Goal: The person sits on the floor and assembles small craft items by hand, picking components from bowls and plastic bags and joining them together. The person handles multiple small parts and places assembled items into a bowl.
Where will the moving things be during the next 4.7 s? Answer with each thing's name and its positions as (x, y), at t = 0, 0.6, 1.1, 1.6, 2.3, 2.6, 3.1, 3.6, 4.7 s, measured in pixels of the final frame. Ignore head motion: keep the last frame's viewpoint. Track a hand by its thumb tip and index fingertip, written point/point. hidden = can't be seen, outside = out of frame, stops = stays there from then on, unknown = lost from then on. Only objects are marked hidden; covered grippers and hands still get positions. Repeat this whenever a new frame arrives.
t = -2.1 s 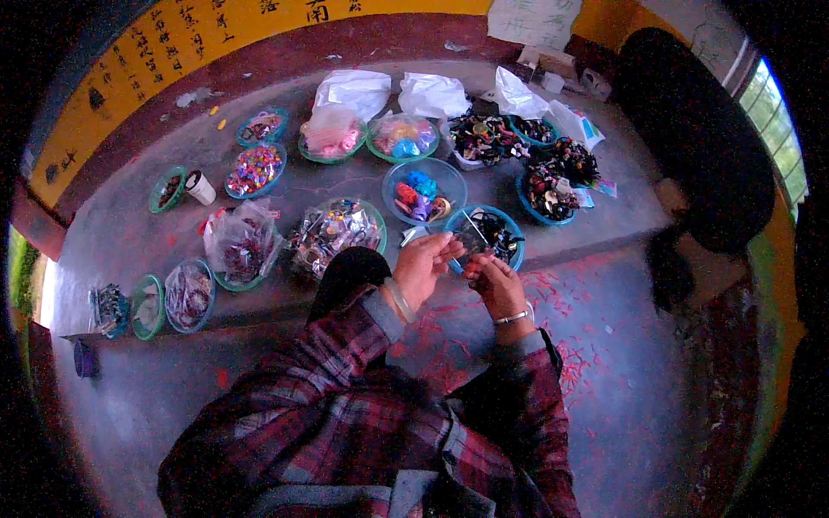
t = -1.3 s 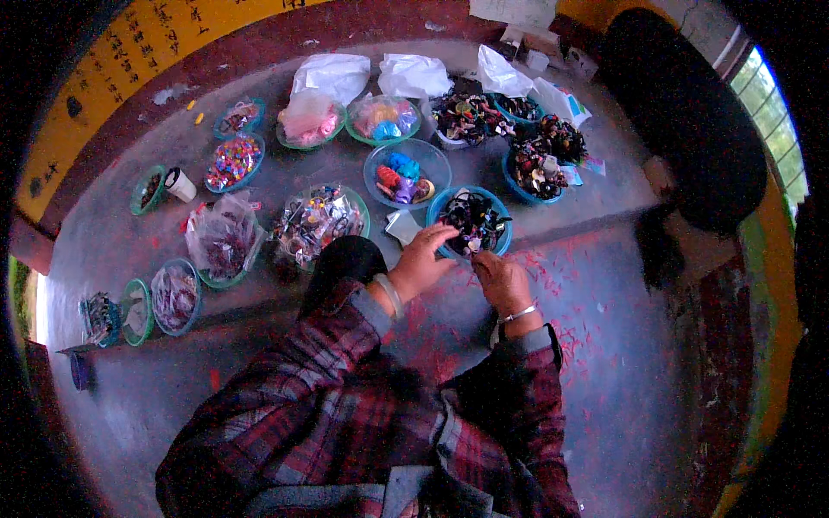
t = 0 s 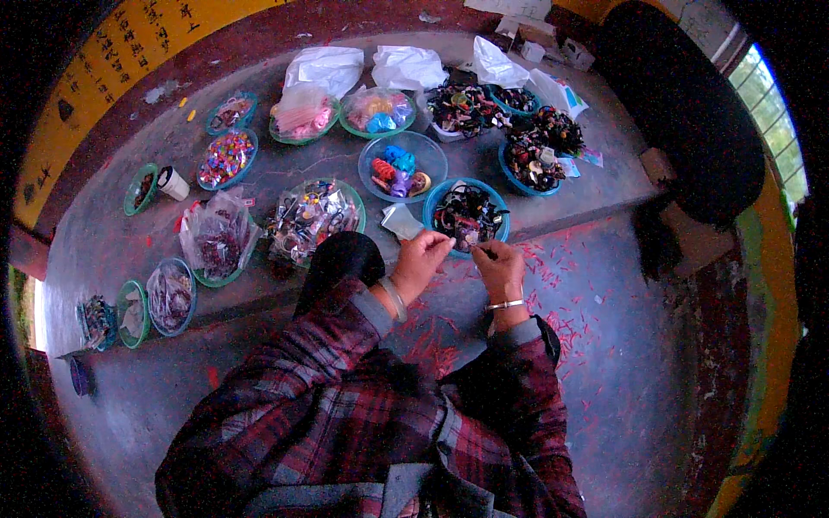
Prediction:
right hand: (474, 250)/(480, 250) (475, 248)/(472, 248) (474, 251)/(475, 249) (469, 254)/(471, 255) (464, 257)/(465, 256) (471, 252)/(468, 252) (471, 251)/(469, 249) (457, 247)/(454, 246) (472, 247)/(468, 247)

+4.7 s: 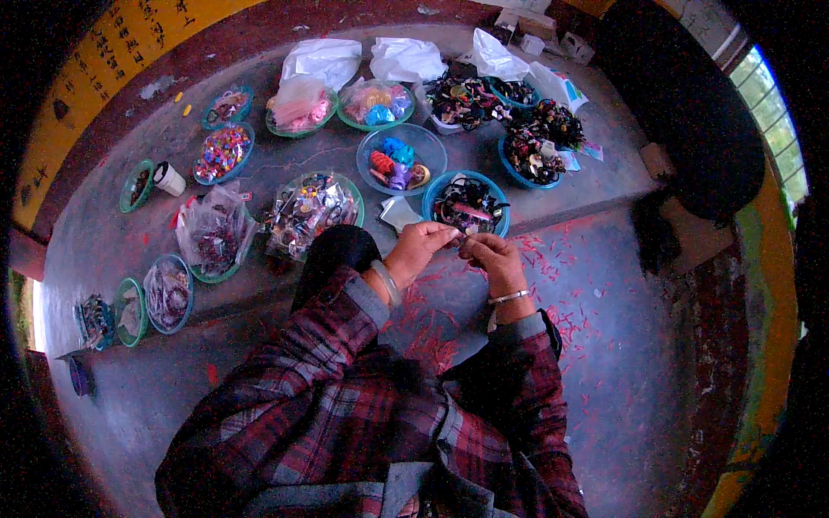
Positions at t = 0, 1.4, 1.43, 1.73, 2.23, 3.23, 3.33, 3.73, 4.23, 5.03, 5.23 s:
small clear plastic bag with red strip: (461, 237) (460, 249) (460, 249) (453, 259) (455, 260) (449, 246) (449, 246) (445, 226) (427, 165) (433, 169) (434, 168)
left hand: (453, 232)/(458, 236) (456, 259)/(457, 257) (454, 261)/(456, 259) (448, 269)/(455, 266) (458, 271)/(461, 267) (455, 251)/(461, 245) (453, 247)/(456, 243) (444, 224)/(447, 229) (423, 167)/(429, 167) (428, 170)/(437, 173) (427, 170)/(435, 172)
right hand: (473, 241)/(468, 241) (466, 256)/(469, 248) (465, 257)/(468, 250) (456, 268)/(457, 262) (459, 267)/(459, 261) (464, 260)/(463, 243) (460, 262)/(461, 240) (459, 253)/(454, 228) (487, 214)/(489, 215) (461, 231)/(461, 223) (470, 214)/(470, 202)

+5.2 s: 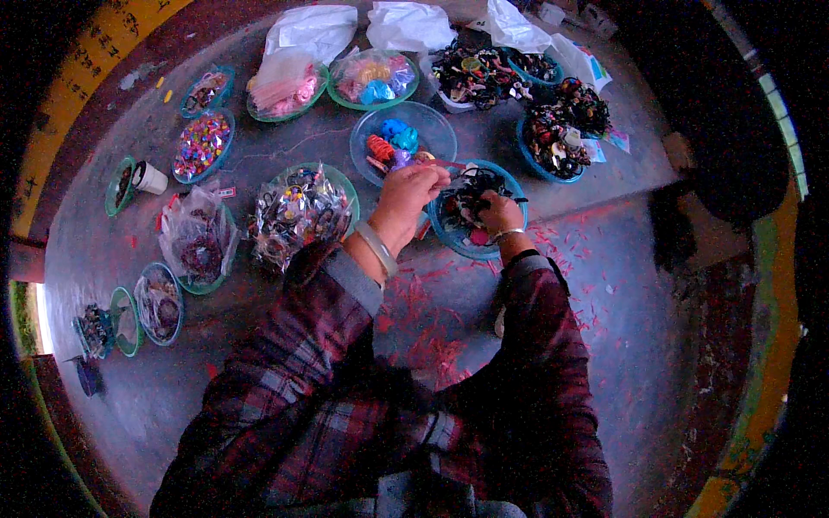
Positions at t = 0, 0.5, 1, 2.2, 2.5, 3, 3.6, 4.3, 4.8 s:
small clear plastic bag with red strip: (443, 170) (442, 167) (438, 168) (446, 171) (439, 167) (448, 173) (447, 167) (459, 202) (471, 223)
bunch of black hair ties with charms: hidden hidden hidden hidden hidden (480, 182) (497, 166) (516, 219) (502, 214)
left hand: (434, 172)/(444, 174) (431, 170)/(442, 172) (429, 171)/(440, 173) (435, 174)/(446, 175) (428, 168)/(438, 171) (438, 174)/(449, 176) (435, 170)/(445, 171) (460, 198)/(465, 205) (476, 220)/(480, 224)
right hand: (482, 210)/(482, 195) (496, 211)/(497, 196) (487, 208)/(487, 201) (491, 188)/(491, 189) (494, 196)/(493, 192) (478, 191)/(483, 183) (503, 170)/(504, 168) (518, 213)/(518, 197) (497, 218)/(499, 205)

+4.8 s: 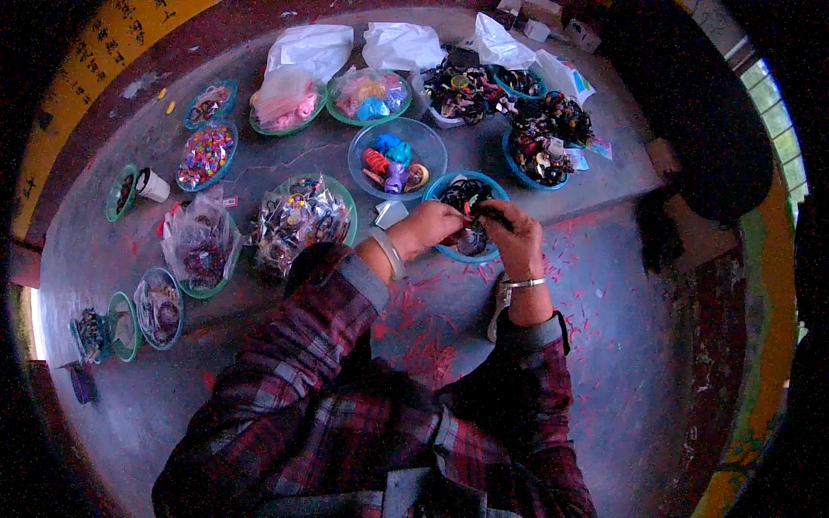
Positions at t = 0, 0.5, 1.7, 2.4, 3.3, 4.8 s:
bunch of black hair ties with charms: (487, 215) (486, 223) (491, 214) (483, 228) (482, 229) (477, 238)
right hand: (483, 219)/(484, 207) (494, 229)/(487, 214) (488, 218)/(495, 203) (475, 234)/(475, 218) (484, 228)/(483, 217) (482, 233)/(481, 211)

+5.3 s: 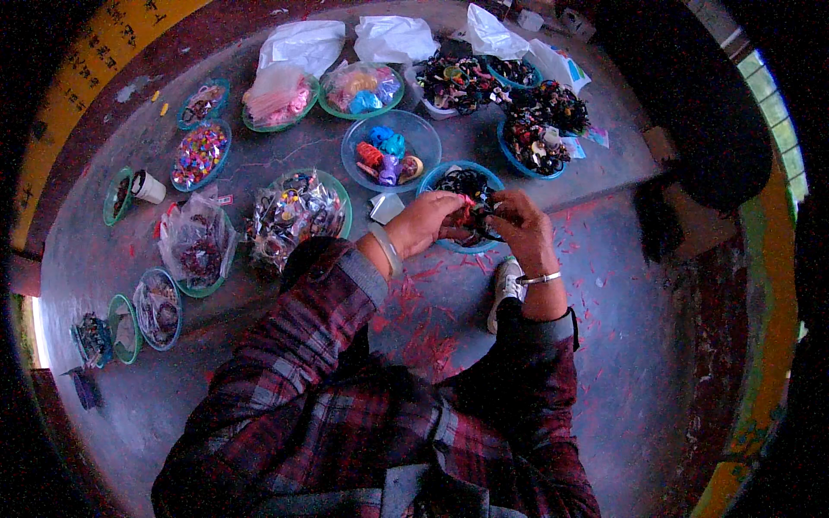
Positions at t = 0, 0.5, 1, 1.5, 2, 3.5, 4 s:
bunch of black hair ties with charms: (483, 216) (476, 225) (472, 234) (479, 228) (477, 227) (485, 242) (484, 237)
left hand: (461, 197)/(475, 206) (465, 202)/(478, 211) (468, 215)/(473, 225) (467, 212)/(477, 219) (462, 202)/(469, 208) (473, 226)/(484, 211) (476, 215)/(483, 207)
right hand: (488, 221)/(497, 199) (489, 218)/(483, 208) (483, 232)/(474, 220) (479, 223)/(480, 209) (491, 209)/(490, 201) (480, 225)/(483, 221) (486, 225)/(490, 219)

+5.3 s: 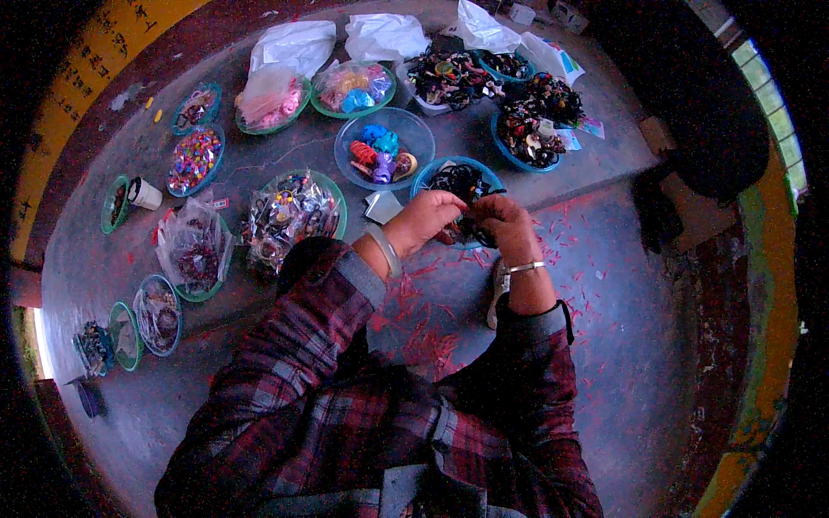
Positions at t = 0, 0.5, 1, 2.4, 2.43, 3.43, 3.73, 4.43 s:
bunch of black hair ties with charms: (477, 225) (471, 211) (469, 222) (469, 230) (470, 230) (461, 235) stops
left hand: (461, 211)/(469, 211) (451, 197)/(461, 201) (457, 206)/(465, 214) (464, 211)/(471, 218) stops
right hand: (476, 219)/(473, 207) (466, 230)/(470, 202) (462, 236)/(463, 211) (470, 247)/(465, 216) (471, 248)/(466, 217) (471, 227)/(468, 219) stops

